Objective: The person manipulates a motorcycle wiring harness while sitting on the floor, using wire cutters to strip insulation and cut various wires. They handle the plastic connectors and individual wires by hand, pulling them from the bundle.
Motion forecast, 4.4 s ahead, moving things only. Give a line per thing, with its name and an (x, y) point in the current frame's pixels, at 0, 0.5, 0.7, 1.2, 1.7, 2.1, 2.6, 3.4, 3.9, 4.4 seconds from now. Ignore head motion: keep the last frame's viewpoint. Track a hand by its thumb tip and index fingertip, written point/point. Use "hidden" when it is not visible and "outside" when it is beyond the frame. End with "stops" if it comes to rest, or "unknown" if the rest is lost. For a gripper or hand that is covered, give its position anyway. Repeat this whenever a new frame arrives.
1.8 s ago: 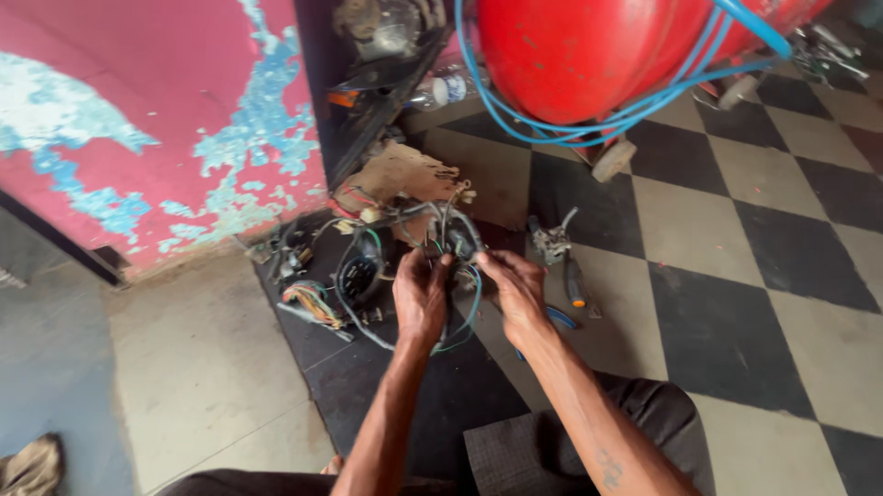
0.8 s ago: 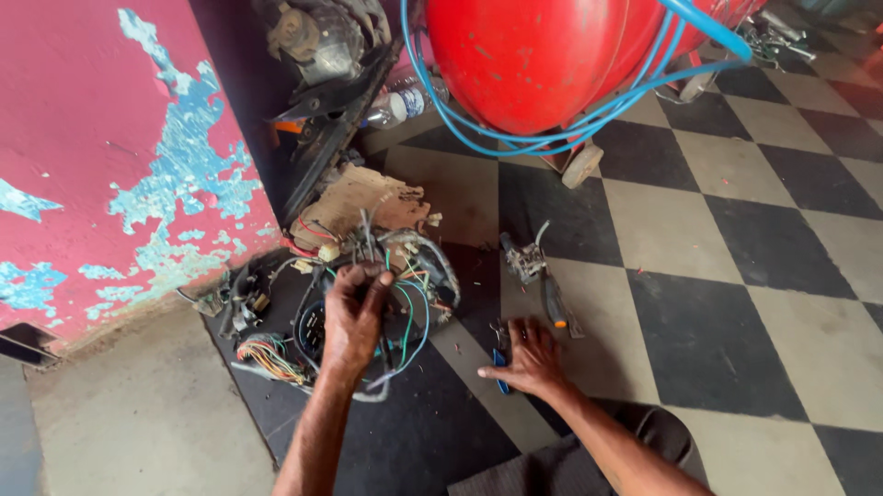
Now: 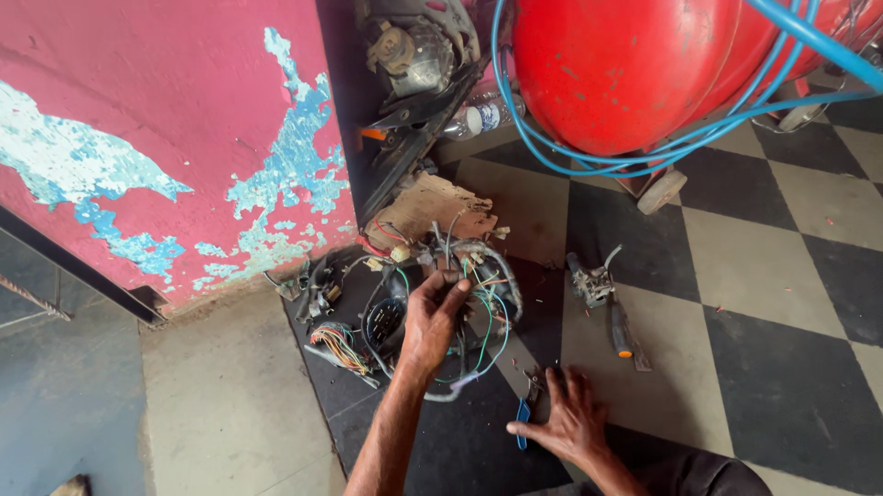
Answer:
blue-handled wire cutters: (527, 404) (569, 393) (578, 339) (509, 318) (509, 327) (510, 327) (528, 318) (512, 328) (516, 327) (507, 327)
left hand: (467, 282)/(472, 286) (471, 286)/(473, 286) (472, 291)/(478, 291) (483, 294)/(485, 297) (492, 301)/(490, 297) (492, 301)/(489, 296) (488, 298)/(489, 300) (491, 301)/(488, 301) (487, 300)/(485, 298) (510, 318)/(492, 315)
right hand: (513, 427)/(552, 367) (564, 383)/(552, 375) (571, 357)/(562, 325) (509, 345)/(524, 291) (507, 351)/(518, 294) (508, 349)/(521, 297) (518, 343)/(515, 311) (510, 350)/(518, 314) (521, 349)/(517, 312) (517, 356)/(502, 317)

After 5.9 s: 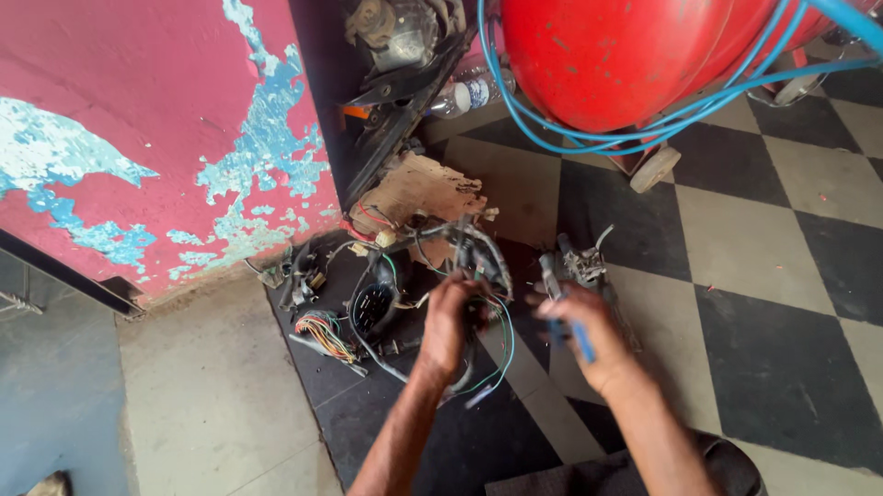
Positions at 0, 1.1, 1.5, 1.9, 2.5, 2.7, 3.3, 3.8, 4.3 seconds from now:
blue-handled wire cutters: (566, 320) (531, 308) (528, 311) (530, 310) (535, 347) (527, 324) (512, 343) (521, 362) (512, 341)
left hand: (475, 284)/(487, 286) (453, 272)/(454, 274) (458, 283)/(422, 252) (456, 295)/(481, 274) (456, 299)/(447, 268) (453, 298)/(451, 268) (462, 288)/(462, 281) (454, 289)/(456, 288) (443, 280)/(445, 277)
right hand: (547, 316)/(545, 289) (506, 280)/(509, 282) (499, 284)/(501, 286) (500, 282)/(500, 281) (505, 317)/(502, 312) (494, 290)/(497, 285) (473, 319)/(475, 304) (482, 339)/(490, 316) (474, 324)/(480, 308)

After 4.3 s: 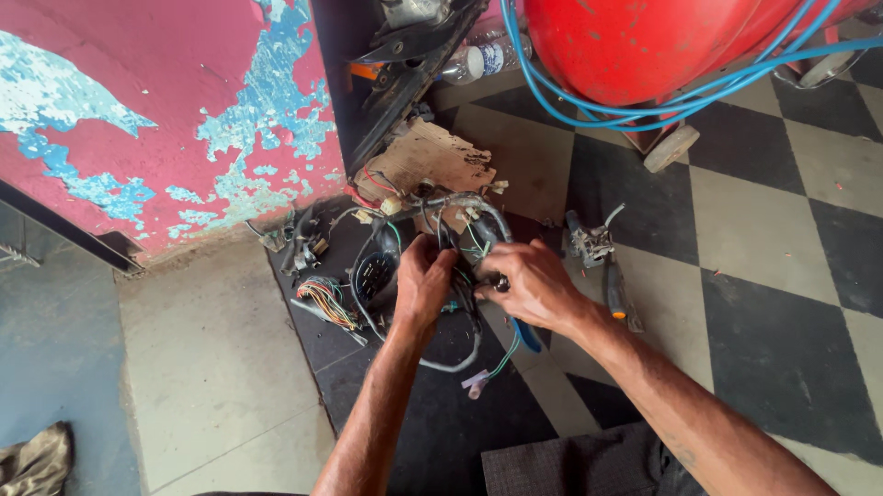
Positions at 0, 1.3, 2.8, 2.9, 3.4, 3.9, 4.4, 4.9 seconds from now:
motorcycle wiring harness: (429, 273) (441, 270) (447, 267) (448, 266) (446, 263) (447, 267) (443, 270) (438, 268)
blue-handled wire cutters: (517, 317) (507, 347) (541, 333) (540, 334) (526, 402) (525, 398) (561, 348) (507, 262)
left hand: (451, 251)/(452, 249) (451, 233)/(456, 240) (475, 280)/(476, 271) (470, 268)/(469, 263) (472, 264)/(468, 258) (477, 270)/(470, 261) (471, 279)/(469, 270) (476, 283)/(478, 271)
right hand: (480, 297)/(487, 282) (474, 289)/(471, 287) (499, 293)/(494, 285) (500, 295)/(495, 283) (504, 365)/(532, 336) (510, 425)/(549, 357) (570, 372)/(545, 333) (485, 272)/(495, 263)

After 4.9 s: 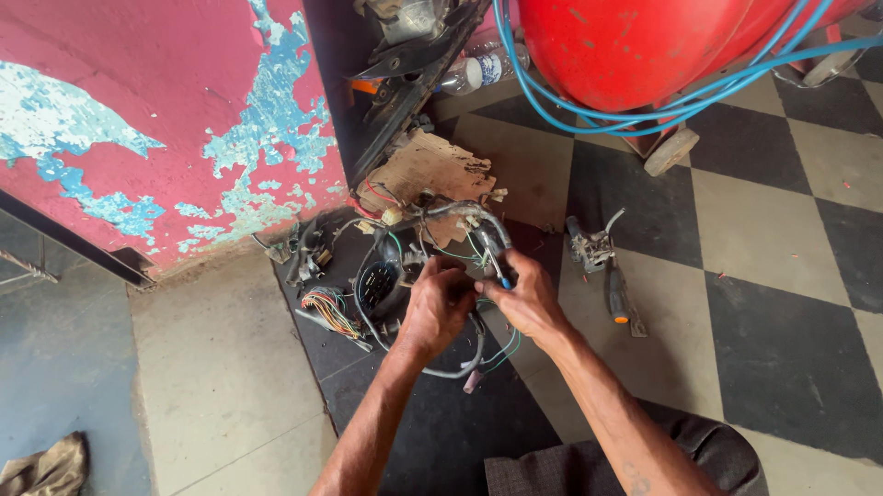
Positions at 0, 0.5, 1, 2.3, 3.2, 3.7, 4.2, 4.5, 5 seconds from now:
blue-handled wire cutters: (501, 274) (511, 279) (517, 314) (495, 310) (501, 311) (505, 314) (515, 331) (588, 291) (550, 341)
left hand: (471, 295)/(473, 284) (478, 306)/(479, 289) (471, 297)/(469, 293) (469, 297)/(472, 286) (470, 295)/(470, 287) (497, 316)/(480, 290) (499, 310)/(477, 305) (499, 307)/(471, 309) (467, 275)/(475, 293)
right hand: (479, 285)/(489, 276) (490, 293)/(500, 285) (503, 332)/(519, 298) (495, 325)/(489, 284) (502, 329)/(500, 307) (504, 329)/(486, 296) (504, 307)/(502, 297) (572, 273)/(575, 273) (527, 306)/(521, 291)

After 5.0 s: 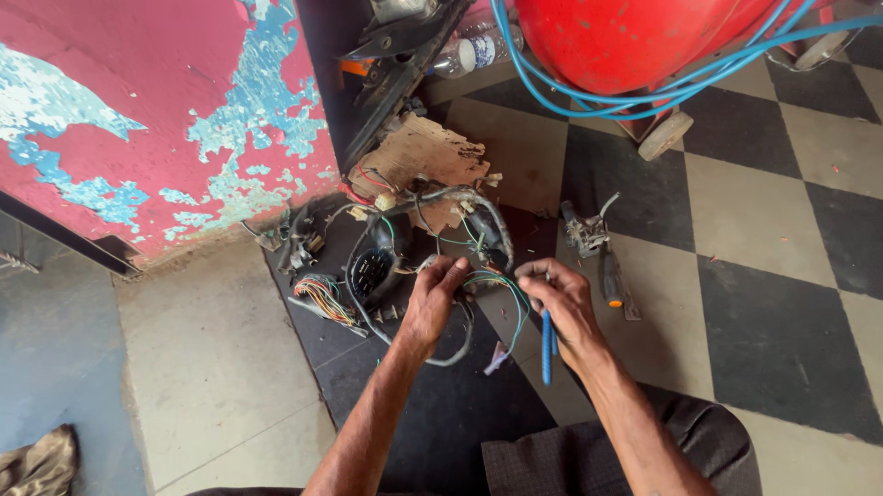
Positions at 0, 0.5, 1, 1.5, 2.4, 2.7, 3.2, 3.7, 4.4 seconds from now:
blue-handled wire cutters: (548, 324) (524, 331) (538, 322) (540, 292) (540, 294) (499, 259) (480, 274) stops
left hand: (463, 259)/(472, 278) (463, 260)/(467, 269) (488, 286)/(488, 276) (460, 262)/(462, 265) (456, 255)/(457, 259) (452, 252)/(453, 256) stops
right hand: (524, 289)/(517, 275) (502, 284)/(503, 273) (501, 284)/(504, 273) (525, 250)/(543, 232) (538, 301)/(530, 282) (501, 293)/(495, 247) (482, 303)/(485, 248) stops

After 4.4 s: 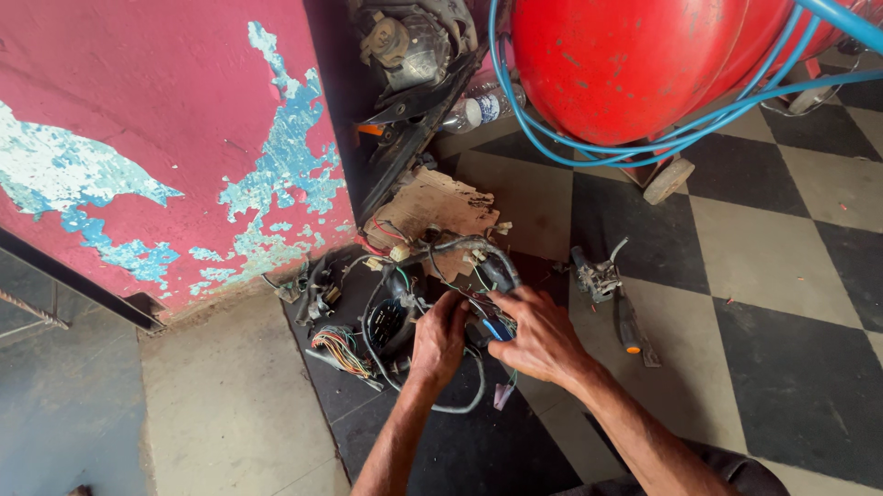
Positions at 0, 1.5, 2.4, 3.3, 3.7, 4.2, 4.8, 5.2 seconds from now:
blue-handled wire cutters: (491, 322) (496, 329) (500, 331) (503, 331) (503, 329) (483, 295) (551, 314) (560, 352)
left hand: (464, 300)/(468, 299) (466, 311)/(471, 299) (466, 305)/(470, 301) (491, 322)/(451, 330) (492, 321)/(447, 334) (468, 315)/(455, 327) (451, 293)/(457, 315) (445, 295)/(460, 315)
right hand: (497, 349)/(495, 294) (501, 361)/(498, 298) (509, 358)/(494, 303) (515, 360)/(497, 313) (513, 358)/(496, 316) (482, 333)/(478, 295) (545, 318)/(534, 302) (536, 334)/(535, 329)

